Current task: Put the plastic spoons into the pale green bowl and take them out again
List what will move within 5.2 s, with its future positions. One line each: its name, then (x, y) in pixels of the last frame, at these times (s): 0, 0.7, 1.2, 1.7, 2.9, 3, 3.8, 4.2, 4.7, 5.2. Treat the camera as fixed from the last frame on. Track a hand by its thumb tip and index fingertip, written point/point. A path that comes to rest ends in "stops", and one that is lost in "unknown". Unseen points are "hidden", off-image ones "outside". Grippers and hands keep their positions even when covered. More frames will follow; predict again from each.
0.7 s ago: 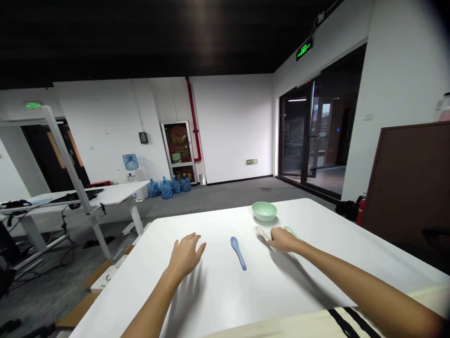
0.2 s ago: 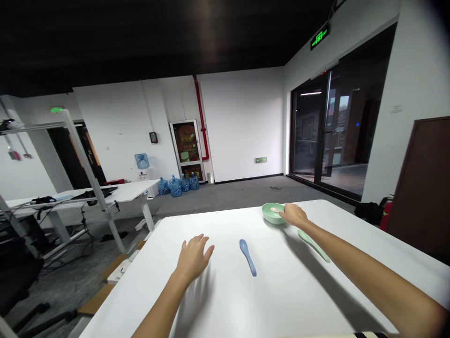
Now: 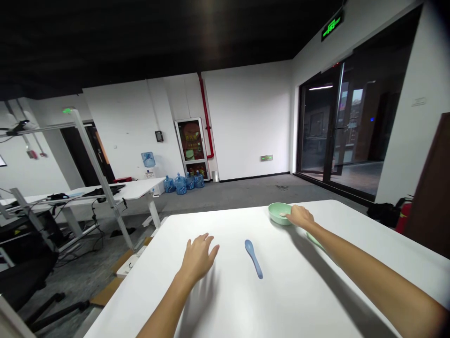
beige plastic spoon: (284, 215) (284, 217) (287, 219) (287, 219) (287, 219) (287, 219) (281, 216) (301, 213) (334, 234) (343, 246)
right hand: (285, 214)/(291, 214) (287, 212)/(291, 216) (299, 222)/(303, 215) (300, 237)/(300, 228) (288, 214)/(294, 218) (286, 213)/(291, 218) (285, 215)/(289, 217) (306, 217)/(314, 226) (338, 237)/(344, 244) (347, 249)/(351, 252)

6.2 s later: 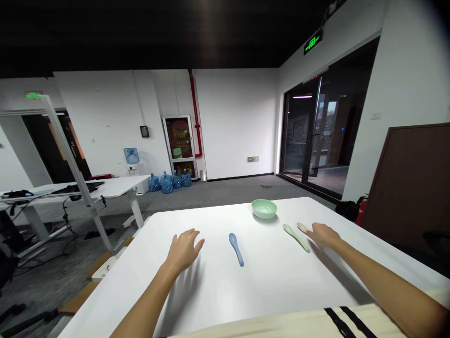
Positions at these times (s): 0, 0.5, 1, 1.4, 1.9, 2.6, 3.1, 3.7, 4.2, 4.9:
green plastic spoon: (296, 237) (294, 235) (284, 228) (273, 236) (275, 240) stops
right hand: (308, 231)/(313, 236) (298, 241)/(300, 239) (286, 234)/(293, 236) (277, 240)/(281, 242) (277, 244)/(281, 245) (277, 244)/(281, 244) (274, 223)/(281, 225) (278, 227)/(281, 212) (278, 227)/(282, 215) (277, 229)/(280, 216)

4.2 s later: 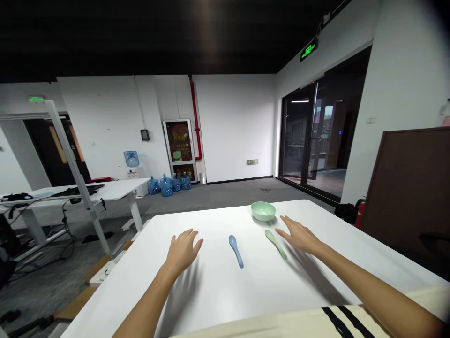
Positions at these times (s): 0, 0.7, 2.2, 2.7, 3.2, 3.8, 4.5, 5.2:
beige plastic spoon: hidden hidden (304, 233) (297, 222) (269, 206) (262, 212) (263, 213) (267, 215)
right hand: (277, 229)/(280, 216) (276, 231)/(279, 218) (308, 239)/(314, 239) (304, 229)/(307, 231) (273, 209)/(276, 212) (263, 212)/(268, 213) (265, 209)/(268, 214) (275, 212)/(280, 207)

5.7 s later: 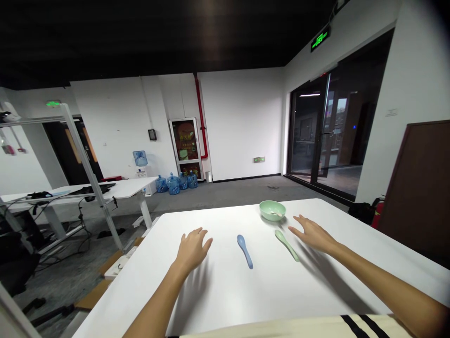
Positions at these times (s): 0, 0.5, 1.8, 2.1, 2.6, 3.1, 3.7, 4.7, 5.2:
beige plastic spoon: (277, 214) (277, 214) (272, 212) (271, 213) (270, 204) (259, 216) (256, 238) (259, 241) (255, 243)
right hand: (291, 226)/(294, 216) (291, 227)/(295, 218) (275, 209)/(279, 212) (274, 212)/(277, 212) (273, 207)/(277, 209) (265, 227)/(269, 234) (264, 249)/(266, 255) (265, 253)/(267, 255) (250, 241)/(257, 245)

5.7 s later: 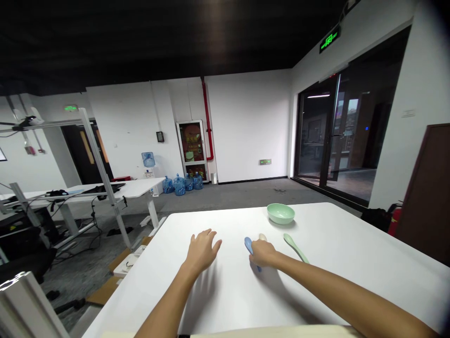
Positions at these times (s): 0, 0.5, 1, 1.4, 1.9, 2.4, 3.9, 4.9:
blue plastic spoon: (252, 251) (265, 234) (308, 228) (320, 235) (320, 239) (321, 238) hidden (330, 239)
right hand: (252, 258)/(253, 256) (267, 238)/(273, 245) (312, 234)/(316, 240) (326, 241)/(328, 246) (328, 247)/(329, 249) (329, 248)/(329, 249) (294, 232)/(296, 220) (293, 238)/(294, 225)

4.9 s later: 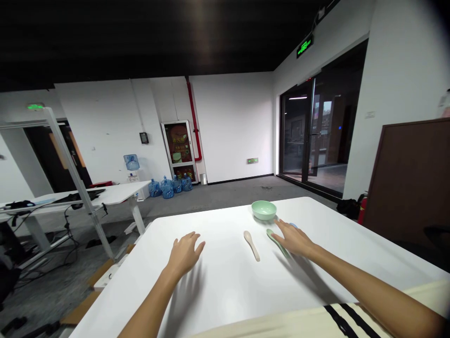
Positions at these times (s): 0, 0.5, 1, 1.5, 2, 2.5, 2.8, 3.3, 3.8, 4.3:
beige plastic spoon: (252, 245) (252, 245) (249, 242) (249, 219) (264, 206) (264, 213) (264, 213) (267, 213) stops
right hand: (273, 233)/(274, 221) (259, 230)/(263, 229) (251, 250)/(254, 246) (254, 225)/(257, 228) (268, 209)/(270, 210) (263, 212)/(269, 209) (263, 211)/(269, 210) (268, 208)/(272, 206) (272, 230)/(272, 217) (274, 232)/(273, 222)

